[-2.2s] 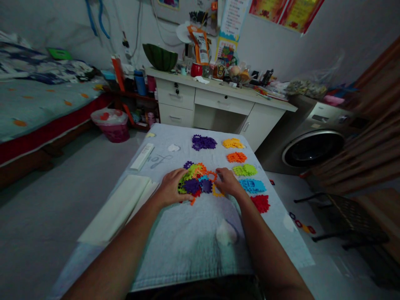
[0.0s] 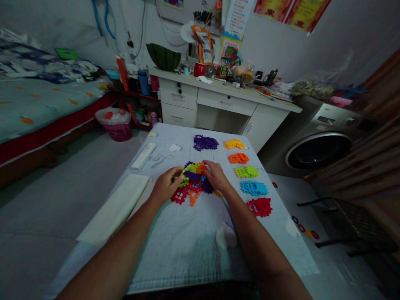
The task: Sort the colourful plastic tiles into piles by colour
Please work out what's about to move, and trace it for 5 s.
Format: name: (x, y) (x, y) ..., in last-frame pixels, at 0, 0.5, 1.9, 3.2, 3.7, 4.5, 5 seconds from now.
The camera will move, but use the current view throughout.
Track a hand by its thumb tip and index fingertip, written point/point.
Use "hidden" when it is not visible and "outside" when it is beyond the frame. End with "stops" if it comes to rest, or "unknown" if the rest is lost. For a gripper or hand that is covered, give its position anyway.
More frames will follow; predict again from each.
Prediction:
orange plastic tile: hidden hidden (204, 168) (211, 170) (213, 170) (231, 161) (241, 156)
left hand: (183, 176)/(185, 170) (187, 185)/(188, 172) (185, 180)/(184, 171) stops
right hand: (206, 171)/(202, 162) (212, 169)/(209, 168) (223, 166)/(220, 163) (220, 170)/(214, 166) (213, 174)/(215, 164) unknown

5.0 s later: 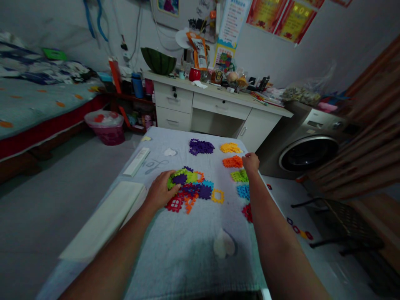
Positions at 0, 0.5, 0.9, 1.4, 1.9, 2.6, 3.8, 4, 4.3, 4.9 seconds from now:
orange square frame tile: (199, 177) (199, 176) (202, 177) (229, 163) (240, 158) hidden hidden hidden hidden hidden
light blue plastic tile: (209, 184) (209, 184) (209, 184) (209, 184) (209, 184) (210, 184) (258, 191) (259, 192) (258, 192) hidden
left hand: (179, 184)/(177, 173) (179, 190)/(178, 174) (177, 187)/(179, 174) (173, 192)/(180, 174) (177, 186)/(179, 172) (171, 188)/(174, 172) (179, 188)/(181, 174) (179, 187)/(180, 175) unknown
right hand: (244, 159)/(244, 157) (203, 178)/(201, 171) (206, 176)/(205, 170) (231, 162)/(231, 160) (245, 160)/(245, 158) (216, 187)/(211, 182) (264, 191)/(261, 187) (266, 192)/(263, 189) (264, 198)/(260, 194) (220, 205)/(217, 192)

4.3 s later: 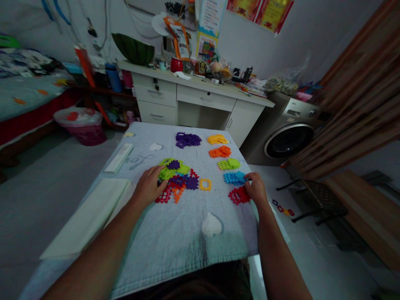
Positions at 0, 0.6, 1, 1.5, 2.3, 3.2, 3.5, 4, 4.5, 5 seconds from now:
yellow square frame tile: (205, 184) (205, 184) (206, 181) (217, 159) hidden hidden hidden hidden hidden hidden
solid purple tile: (174, 165) (174, 165) (174, 165) (174, 165) (174, 165) (175, 164) (177, 165) (194, 148) (188, 135) hidden
right hand: (248, 182)/(244, 178) (208, 192)/(205, 181) (209, 187)/(206, 185) (216, 156)/(215, 161) unknown

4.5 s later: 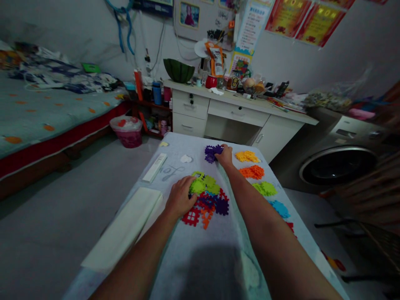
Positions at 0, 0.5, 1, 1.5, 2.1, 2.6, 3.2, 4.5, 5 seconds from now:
lime green lattice tile: hidden (199, 176) (204, 177) (226, 182) (257, 188) hidden hidden hidden hidden
lime green plastic tile: hidden hidden hidden (214, 185) (214, 185) (212, 184) (213, 187) (253, 185) hidden
left hand: (194, 194)/(197, 180) (194, 193)/(195, 178) (193, 193)/(195, 179) (197, 195)/(199, 183) (197, 194)/(198, 183) (197, 195)/(199, 183) (198, 194)/(199, 183) (198, 194)/(198, 183) (202, 196)/(203, 184)
right hand: (217, 155)/(220, 146) (211, 163)/(209, 157) (209, 183)/(204, 180) (229, 189)/(226, 185) (256, 191)/(255, 187) (216, 191)/(214, 182) (217, 188)/(214, 186) (250, 184)/(248, 181) (211, 194)/(205, 188)

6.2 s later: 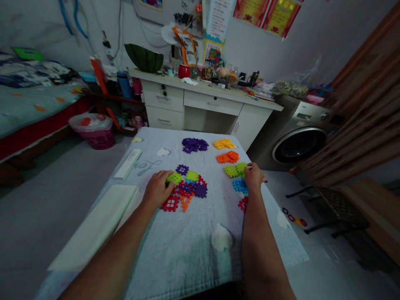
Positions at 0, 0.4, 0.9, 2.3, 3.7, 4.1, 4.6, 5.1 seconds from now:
solid purple square tile: (201, 191) (201, 191) (200, 190) (200, 149) hidden hidden hidden hidden
purple window tile: (182, 169) (182, 169) (182, 169) (182, 169) (191, 156) (195, 149) hidden hidden
right hand: (247, 169)/(247, 166) (240, 166)/(240, 161) (201, 196)/(201, 184) (198, 154)/(202, 147) (195, 157)/(197, 155) (198, 153)/(199, 150) (199, 154)/(198, 149) (197, 175)/(195, 173)

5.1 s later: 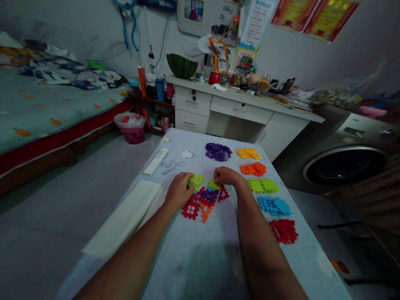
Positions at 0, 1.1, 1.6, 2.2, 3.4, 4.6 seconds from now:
small lime green tile: (214, 183) (263, 176) (261, 184) hidden hidden hidden
red triangle tile: (223, 193) (223, 193) (223, 193) (224, 193) (274, 224) hidden
purple lattice tile: (209, 196) (209, 196) (209, 196) (209, 196) (209, 196) (216, 187)
right hand: (219, 183)/(217, 181) (267, 176)/(267, 175) (266, 187)/(261, 185) (229, 199)/(226, 186) (275, 220)/(273, 222) (222, 182)/(219, 185)

